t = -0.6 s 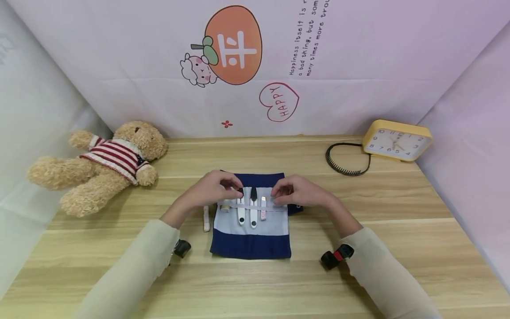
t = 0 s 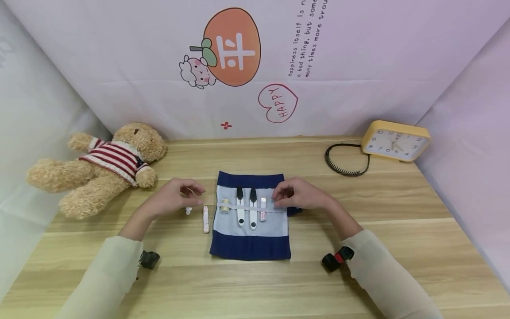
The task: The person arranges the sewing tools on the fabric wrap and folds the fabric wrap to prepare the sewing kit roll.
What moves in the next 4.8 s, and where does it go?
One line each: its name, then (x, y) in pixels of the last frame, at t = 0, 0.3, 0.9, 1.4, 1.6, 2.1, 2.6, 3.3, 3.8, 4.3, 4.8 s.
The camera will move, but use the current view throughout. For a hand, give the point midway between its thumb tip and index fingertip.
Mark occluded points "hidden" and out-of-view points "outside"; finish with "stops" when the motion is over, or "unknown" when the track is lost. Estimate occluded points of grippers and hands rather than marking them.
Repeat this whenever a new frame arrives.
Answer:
small white needle threader: (189, 210) (189, 210) (188, 208) (188, 204) (191, 196) (218, 188) (242, 188) (263, 198) (271, 201) (270, 204) (270, 205)
left hand: (209, 198) (198, 208) (195, 211) (196, 206) (199, 198) (226, 184) (250, 180) (271, 190) (276, 194) (276, 197) (277, 199)

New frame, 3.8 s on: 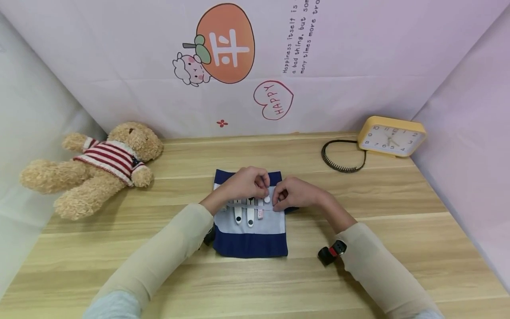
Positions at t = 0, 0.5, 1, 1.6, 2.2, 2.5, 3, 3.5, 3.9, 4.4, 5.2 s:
small white needle threader: (267, 198) (266, 202) (267, 203) (267, 204) (268, 211) stops
left hand: (272, 192) (272, 194) (274, 196) (272, 196) (271, 201) (274, 198) (266, 196) (246, 195) (225, 194) (209, 199) (207, 207)

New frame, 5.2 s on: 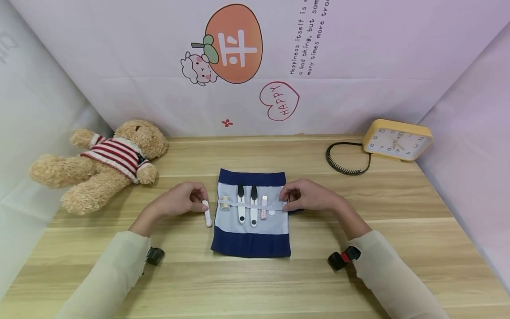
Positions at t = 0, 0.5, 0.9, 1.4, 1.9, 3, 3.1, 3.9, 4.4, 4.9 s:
pale pink seam ripper: (207, 214) (211, 197) (225, 188) (241, 186) (256, 184) (277, 191) (278, 191) (281, 197) (281, 205) (280, 206)
left hand: (211, 206) (214, 190) (228, 182) (247, 178) (261, 177) (282, 186) (283, 187) (287, 193) (286, 199) (282, 190)

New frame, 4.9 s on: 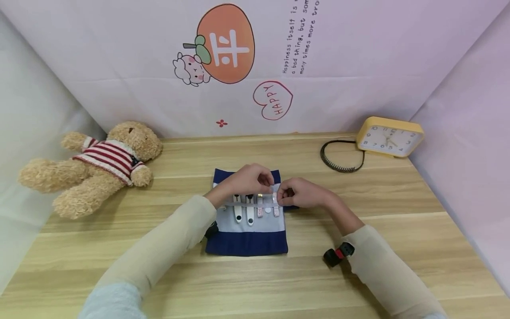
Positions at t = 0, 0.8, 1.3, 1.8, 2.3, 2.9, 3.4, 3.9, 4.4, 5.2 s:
navy and light blue fabric wrap: (248, 212) (248, 212) (247, 213) (248, 213) (250, 208) (247, 189) stops
flat pink case with pale tip: (260, 206) (260, 206) (260, 206) (260, 206) (260, 200) (256, 181) (252, 178) stops
small white needle threader: (268, 209) (268, 209) (268, 209) (268, 209) (269, 203) (264, 178) (257, 173) (254, 171) stops
pale pink seam ripper: (276, 205) (276, 205) (276, 205) (276, 205) (275, 197) (265, 172) (255, 166) (250, 166) stops
left hand: (277, 189) (228, 177) (227, 179) (225, 179) (221, 181) (215, 189) (212, 193) (215, 203) (215, 200) (220, 213)
right hand: (284, 203) (282, 206) (269, 245) (271, 249) (279, 240) (296, 195) (297, 176) (297, 165) (294, 173) (289, 211)

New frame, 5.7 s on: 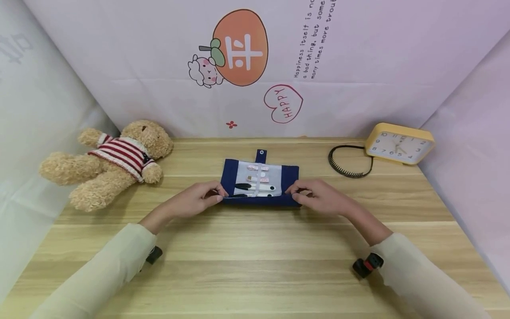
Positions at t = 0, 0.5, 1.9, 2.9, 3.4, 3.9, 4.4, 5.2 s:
navy and light blue fabric wrap: (260, 186) (259, 190) (260, 188) (259, 197) stops
left hand: (228, 198) (230, 188) (257, 197) (256, 204) (257, 198) stops
right hand: (298, 198) (297, 190) (269, 196) (269, 201) (272, 195) (269, 196) (270, 190) (271, 180)

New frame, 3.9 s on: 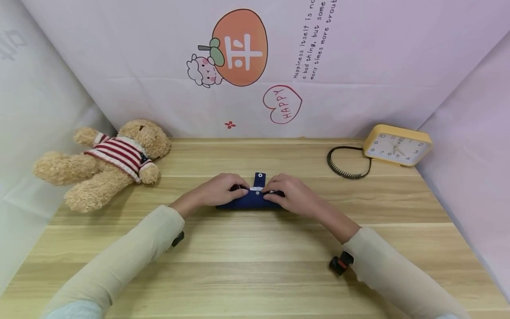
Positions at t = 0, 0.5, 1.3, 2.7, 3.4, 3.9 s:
right hand: (268, 197) (269, 191) (270, 181) (266, 180) (263, 187) (262, 190)

